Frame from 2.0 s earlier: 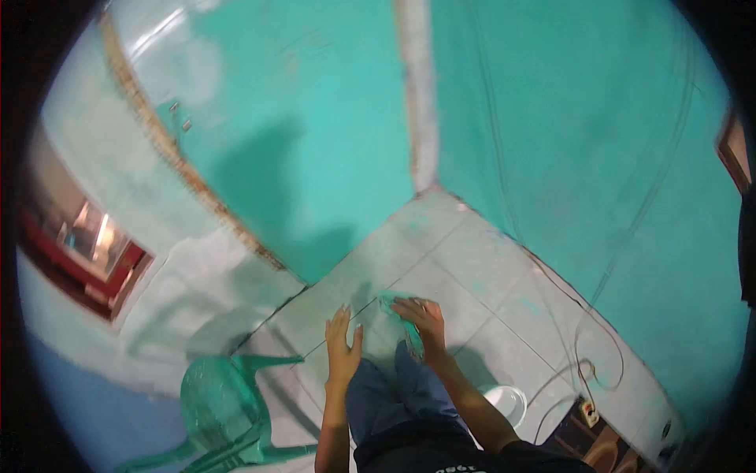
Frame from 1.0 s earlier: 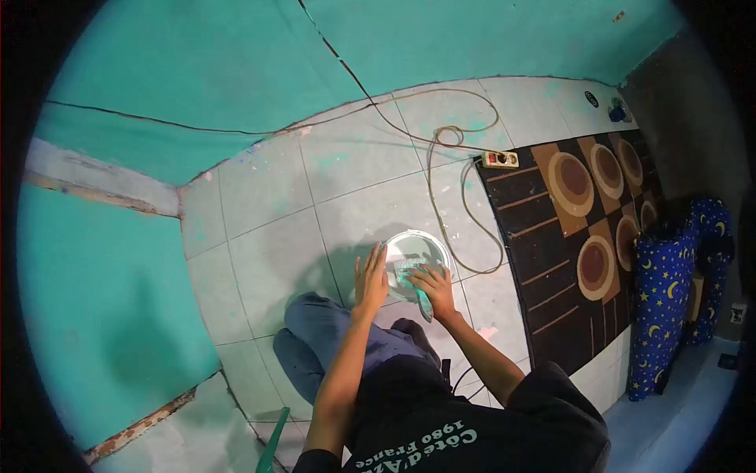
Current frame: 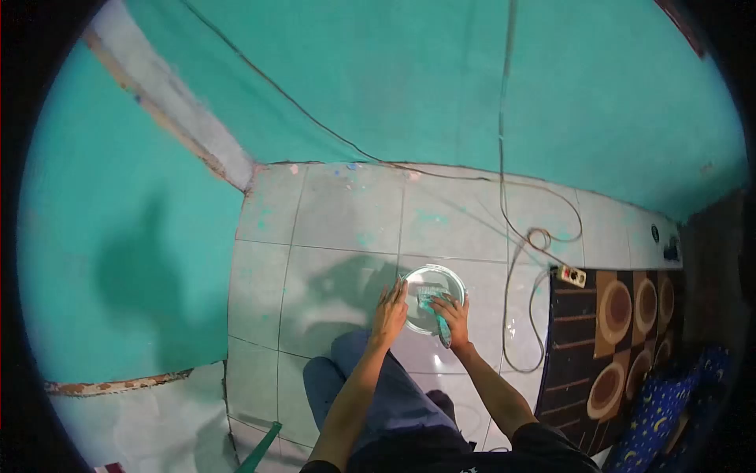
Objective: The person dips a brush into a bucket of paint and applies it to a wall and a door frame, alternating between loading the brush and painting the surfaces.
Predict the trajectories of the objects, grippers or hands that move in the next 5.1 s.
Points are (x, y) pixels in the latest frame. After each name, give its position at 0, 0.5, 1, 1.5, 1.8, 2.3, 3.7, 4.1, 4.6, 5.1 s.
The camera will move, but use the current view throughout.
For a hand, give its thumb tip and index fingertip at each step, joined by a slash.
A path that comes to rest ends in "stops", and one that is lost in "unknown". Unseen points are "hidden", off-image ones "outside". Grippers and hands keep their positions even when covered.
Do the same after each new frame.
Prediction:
wide paintbrush with green-stained handle: (435, 310) (339, 266) (310, 265) (310, 265) (309, 263) (306, 264) (312, 282) (276, 286) (151, 377) (66, 368)
small white paint bucket: (432, 298) (331, 258) (297, 254) (289, 252) (291, 251) (290, 250) (296, 261) stops
left hand: (402, 300)/(403, 278) (313, 274)/(305, 255) (285, 274)/(273, 258) (279, 267)/(267, 252) (279, 258)/(269, 245) (276, 258)/(266, 246) (279, 295)/(264, 282) (234, 331)/(218, 318) (138, 396)/(123, 387) unknown
right hand: (435, 314)/(430, 301) (344, 271)/(334, 261) (314, 269)/(304, 261) (316, 267)/(302, 261) (312, 265)/(301, 258) (313, 268)/(299, 260) (316, 281)/(299, 274) (287, 289)/(262, 286) (157, 378)/(142, 382) (70, 367)/(62, 374)

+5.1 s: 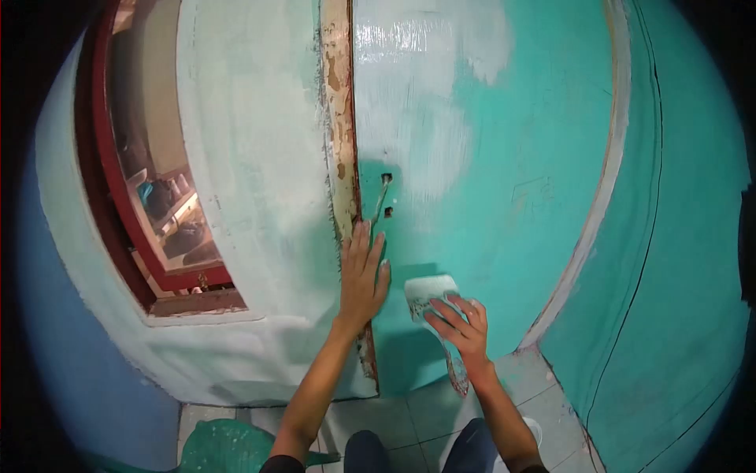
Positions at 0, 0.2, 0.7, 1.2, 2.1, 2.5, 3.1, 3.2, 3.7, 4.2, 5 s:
wide paintbrush with green-stained handle: (438, 319) (436, 268) (427, 278) (426, 286) (440, 248) (430, 336) (425, 313) (422, 327) (421, 298) (413, 259) (395, 333)
left hand: (382, 260)/(378, 229) (381, 232)/(374, 204) (371, 231)/(364, 205) (370, 232)/(363, 206) (370, 231)/(364, 205) (370, 233)/(365, 206) (369, 234)/(365, 208) (369, 235)/(366, 209) (368, 244)/(364, 221) (366, 251)/(361, 223) (345, 251)/(347, 228)
right hand: (439, 324)/(428, 311) (434, 275)/(426, 263) (428, 279)/(416, 267) (433, 290)/(414, 278) (449, 248)/(426, 231) (433, 332)/(415, 323) (430, 306)/(410, 294) (427, 329)/(409, 318) (425, 295)/(407, 280) (420, 267)/(401, 254) (407, 326)/(384, 318)

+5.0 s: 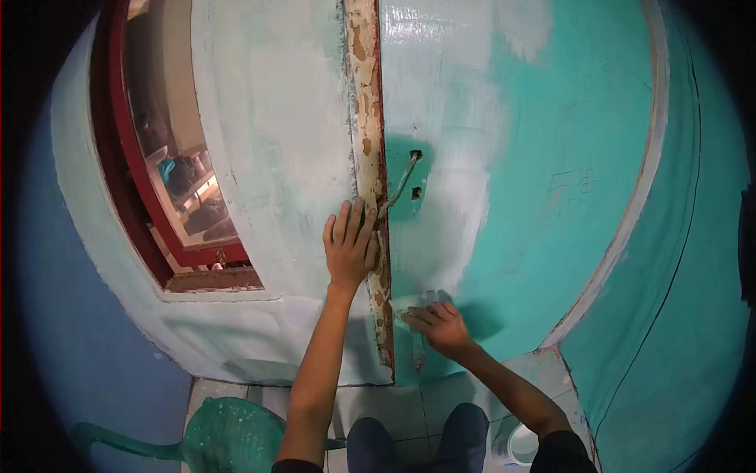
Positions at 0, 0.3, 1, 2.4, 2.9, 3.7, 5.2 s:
wide paintbrush with green-stained handle: (416, 323) (422, 244) (414, 300) (416, 307) (422, 331) (424, 348) (418, 356)
left hand: (368, 232)/(371, 207) (371, 234)/(374, 209) (371, 235)/(375, 211) (370, 236)/(373, 206) (370, 239)/(375, 207) (389, 338)/(385, 314) (378, 353)/(386, 331)
right hand: (428, 317)/(405, 306) (435, 245)/(408, 227) (426, 298)/(401, 283) (428, 299)/(404, 290) (431, 331)/(413, 321) (430, 344)/(415, 336) (425, 349)/(413, 344)

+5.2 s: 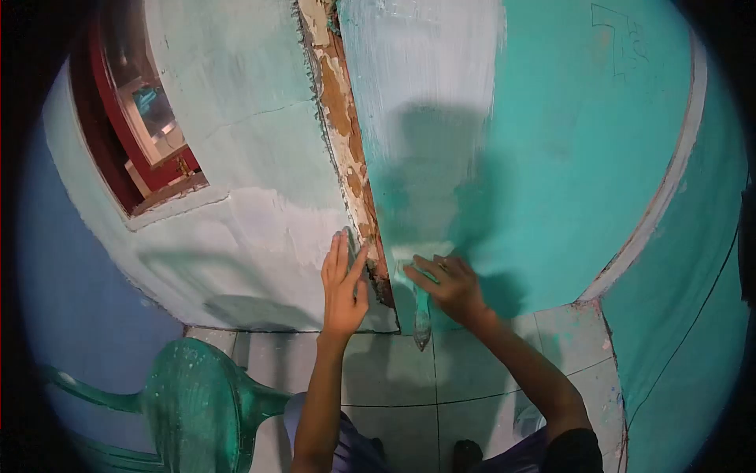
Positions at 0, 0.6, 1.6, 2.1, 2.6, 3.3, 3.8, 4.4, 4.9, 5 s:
wide paintbrush with green-stained handle: (419, 286) (426, 287) (430, 196) (423, 285) (424, 287) (398, 288) (401, 289) (412, 276) (393, 244) (403, 267)
left hand: (358, 277)/(369, 241) (369, 278)/(376, 241) (375, 232)/(367, 186) (376, 283)/(371, 244) (373, 282)/(368, 243) (336, 280)/(329, 245) (337, 285)/(332, 250) (345, 273)/(338, 238) (347, 264)/(337, 230) (348, 264)/(337, 232)
right hand: (430, 276)/(412, 266) (439, 275)/(413, 267) (445, 191)/(414, 174) (433, 276)/(409, 265) (441, 279)/(415, 271) (416, 281)/(390, 275) (420, 273)/(390, 264) (426, 274)/(400, 249) (418, 228)/(380, 208) (423, 257)/(390, 236)

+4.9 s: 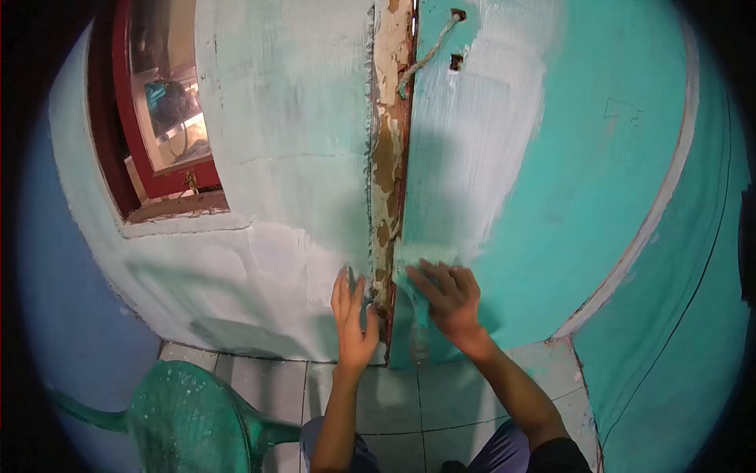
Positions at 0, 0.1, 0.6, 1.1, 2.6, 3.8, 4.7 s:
wide paintbrush with green-stained handle: (421, 293) (422, 312) (428, 292) (458, 245) (468, 208) (439, 333) (414, 358)
left hand: (368, 306)/(362, 275) (369, 306)/(362, 276) (379, 309)/(374, 278) (387, 312)/(394, 282) (384, 306)/(390, 282) (393, 321)/(396, 287) (382, 328)/(397, 296)
right hand: (440, 280)/(414, 262) (438, 303)/(415, 285) (449, 279)/(426, 259) (469, 245)/(448, 217) (478, 212)/(451, 184) (439, 320)/(427, 309) (428, 349)/(412, 344)

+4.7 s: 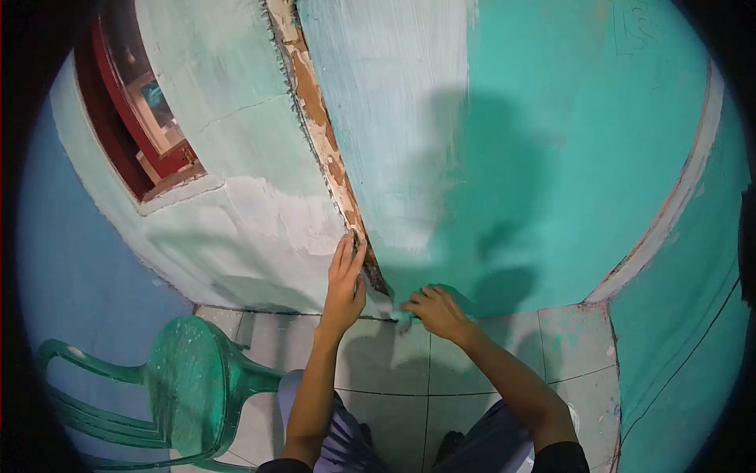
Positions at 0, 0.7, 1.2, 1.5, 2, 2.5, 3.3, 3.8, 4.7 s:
wide paintbrush with green-stained handle: (405, 312) (407, 287) (397, 273) (404, 274) (409, 289) (404, 276) (412, 277) (404, 295) (414, 323)
left hand: (356, 275)/(366, 239) (359, 267)/(349, 227) (360, 265)/(343, 225) (355, 263)/(339, 224) (364, 275)/(366, 239) (364, 283)/(369, 241) (353, 298)/(357, 257) (356, 294)/(357, 251) (366, 303)/(364, 262)
right hand: (422, 303)/(403, 296) (421, 278)/(402, 270) (411, 259)/(389, 248) (419, 258)/(391, 244) (422, 274)/(398, 267) (422, 262)/(397, 247) (427, 269)/(401, 255) (423, 283)/(397, 273) (432, 311)/(411, 306)

